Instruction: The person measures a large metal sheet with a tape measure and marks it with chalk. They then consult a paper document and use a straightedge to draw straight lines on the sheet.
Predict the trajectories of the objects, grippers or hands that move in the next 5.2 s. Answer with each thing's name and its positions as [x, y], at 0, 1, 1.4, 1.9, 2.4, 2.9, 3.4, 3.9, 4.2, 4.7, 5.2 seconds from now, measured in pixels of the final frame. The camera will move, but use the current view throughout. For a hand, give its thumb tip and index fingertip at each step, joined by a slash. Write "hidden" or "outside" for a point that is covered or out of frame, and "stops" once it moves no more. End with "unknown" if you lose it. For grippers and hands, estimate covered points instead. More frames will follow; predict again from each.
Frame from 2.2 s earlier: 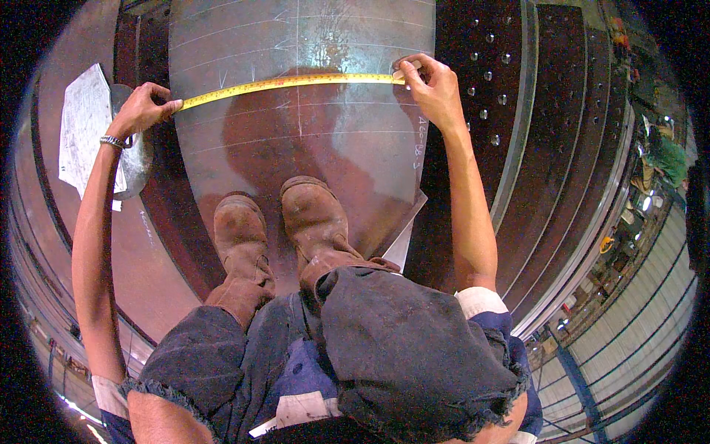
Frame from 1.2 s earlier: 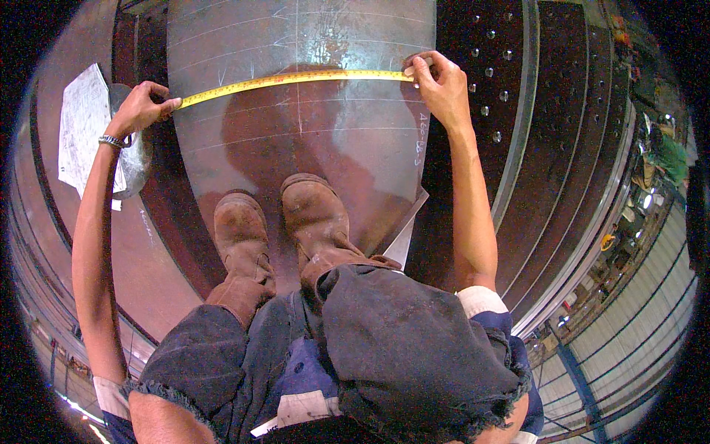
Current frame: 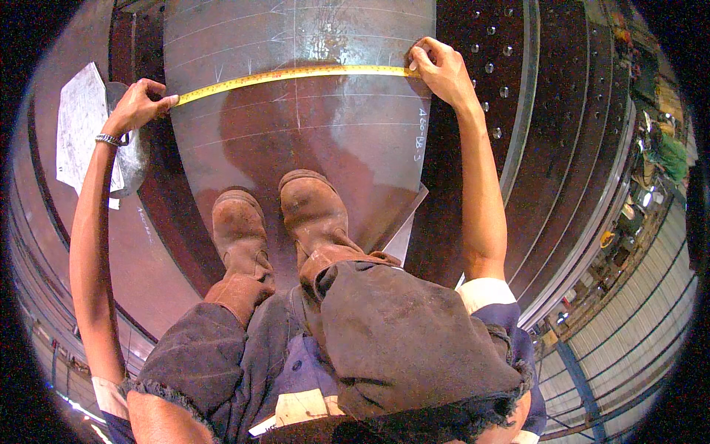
white chalk stick: [416, 62] [421, 58] [417, 63] [415, 65] [415, 66] [414, 64] [415, 65] [414, 65] [414, 65] [414, 65] [435, 40]
right hand: [414, 49]/[414, 54] [420, 43]/[417, 49] [415, 48]/[414, 54] [412, 50]/[413, 52] [414, 48]/[414, 53] [412, 49]/[413, 54] [413, 48]/[413, 53] [412, 49]/[414, 54] [413, 48]/[413, 52] [412, 49]/[414, 52] [437, 33]/[440, 32]

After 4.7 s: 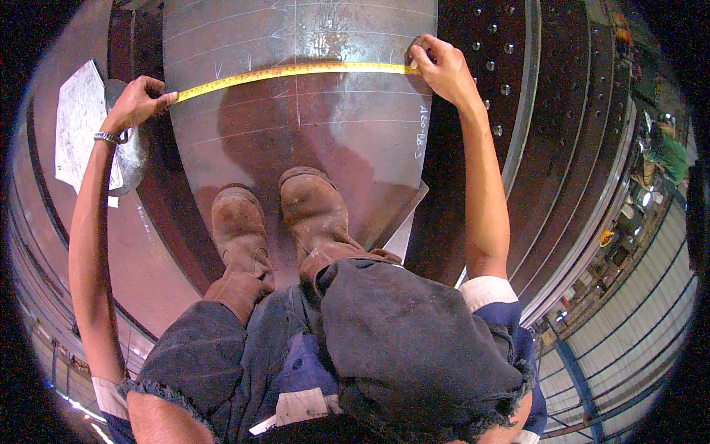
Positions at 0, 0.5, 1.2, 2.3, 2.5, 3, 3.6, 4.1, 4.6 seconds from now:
yellow tape measure: [294, 69] [295, 69] [294, 69] [309, 68] [311, 68] [310, 67] [311, 68] [308, 68] [297, 77]
white chalk stick: [415, 62] [436, 37] [416, 61] [473, 68] [471, 88] hidden hidden hidden hidden
left hand: [176, 93]/[157, 95] [175, 95]/[156, 99] [175, 97]/[155, 90] [173, 94]/[153, 96] [176, 93]/[155, 105] [173, 94]/[154, 96] [177, 91]/[156, 105] [177, 92]/[156, 100] [157, 107]/[138, 117]
right hand: [413, 46]/[415, 49] [438, 30]/[441, 29] [416, 47]/[415, 52] [482, 59]/[482, 58] [482, 78]/[474, 71] [452, 70]/[449, 72] [452, 70]/[450, 74] [451, 70]/[450, 74] [435, 71]/[435, 77]

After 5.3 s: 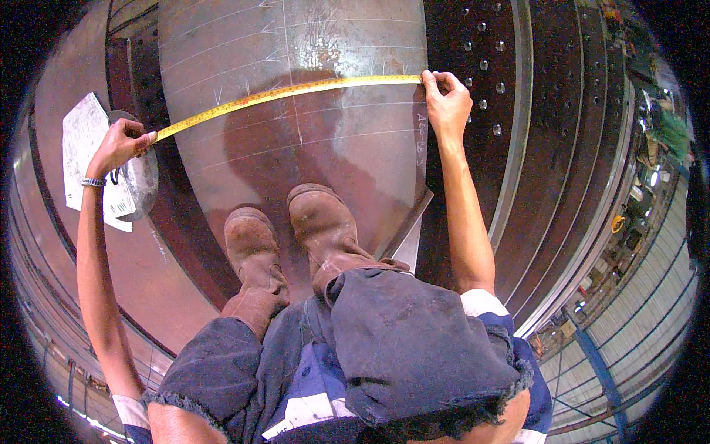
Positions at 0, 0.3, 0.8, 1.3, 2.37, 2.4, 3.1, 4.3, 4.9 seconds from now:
yellow tape measure: [286, 91] [287, 90] [281, 95] [274, 94] [244, 103] stops
left hand: [154, 131]/[138, 149] [154, 130]/[139, 147] [162, 134]/[148, 148] [169, 131]/[155, 139] [188, 117]/[174, 115] [188, 117]/[175, 114] [187, 121]/[175, 120] stops
right hand: [425, 70]/[430, 77] [427, 70]/[432, 76] [430, 72]/[437, 74] [434, 70]/[440, 71] [247, 112]/[243, 101] [244, 114]/[241, 103] [250, 117]/[247, 105] [252, 114]/[249, 101] [249, 110]/[247, 100]

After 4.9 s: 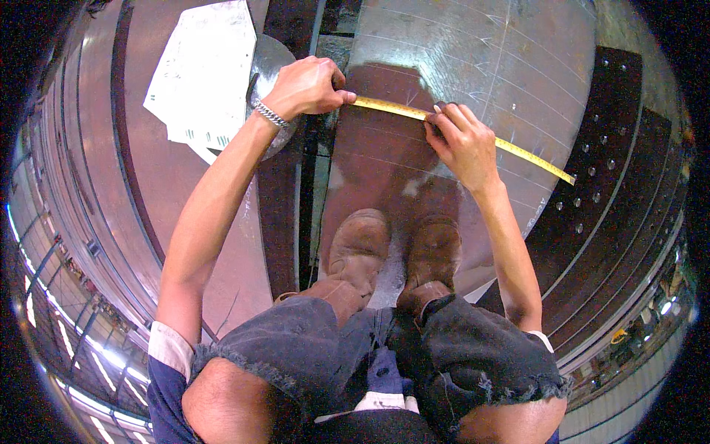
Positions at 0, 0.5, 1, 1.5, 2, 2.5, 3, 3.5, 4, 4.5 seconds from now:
yellow tape measure: [422, 114] [424, 116] [421, 114] [397, 107] [395, 106] [396, 106] [411, 112] [425, 116] [434, 119] [428, 117]
white chalk stick: [437, 109] [451, 105] [436, 91] [413, 93] [411, 94] [411, 94] [423, 79] [427, 78] [445, 86] [440, 89]
right hand: [430, 127]/[435, 119] [438, 117]/[441, 85] [423, 90]/[426, 88] [406, 91]/[407, 93] [405, 91]/[408, 93] [402, 91]/[408, 96] [417, 75]/[415, 79] [423, 74]/[420, 76] [438, 81]/[432, 81] [440, 81]/[430, 86]

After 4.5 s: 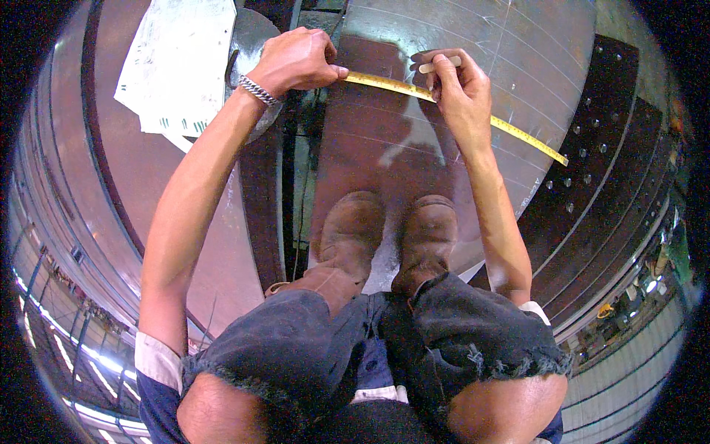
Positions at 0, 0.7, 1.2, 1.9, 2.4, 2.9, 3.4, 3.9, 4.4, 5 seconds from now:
yellow tape measure: [422, 93] [423, 93] [422, 94] [416, 92] [389, 83] [386, 83] [396, 85] [389, 84] [383, 82] [372, 80]
white chalk stick: [437, 64] [436, 65] [435, 66] [426, 64] [404, 68] [398, 68] [407, 62] [401, 69] [394, 68] [382, 65]
right hand: [438, 56]/[426, 62] [435, 57]/[424, 62] [433, 56]/[422, 62] [422, 57]/[413, 63] [397, 62]/[397, 70] [392, 62]/[391, 66] [398, 57]/[396, 63] [393, 64]/[396, 65] [385, 63]/[389, 66] [375, 58]/[378, 63]

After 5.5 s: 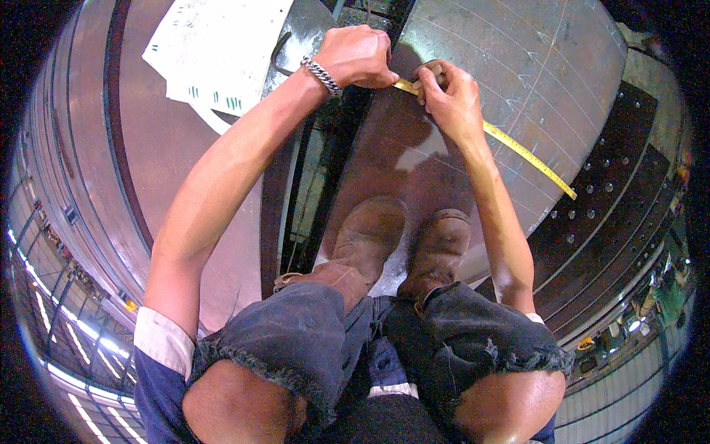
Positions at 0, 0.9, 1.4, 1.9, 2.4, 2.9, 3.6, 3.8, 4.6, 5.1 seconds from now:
yellow tape measure: [421, 92] [432, 96] [413, 88] [413, 86] [458, 109] [481, 121] [484, 120] [487, 121] [456, 142] [510, 149]
white chalk stick: [426, 78] [447, 61] [428, 76] [431, 75] [499, 80] [554, 130] [567, 144] [570, 146] hidden hidden
right hand: [422, 70]/[423, 74] [445, 55]/[437, 58] [423, 69]/[422, 74] [422, 66]/[425, 66] [499, 73]/[496, 71] [557, 124]/[550, 118] [569, 138]/[562, 131] [570, 140]/[565, 133] [436, 192]/[475, 142] [529, 195]/[537, 169]

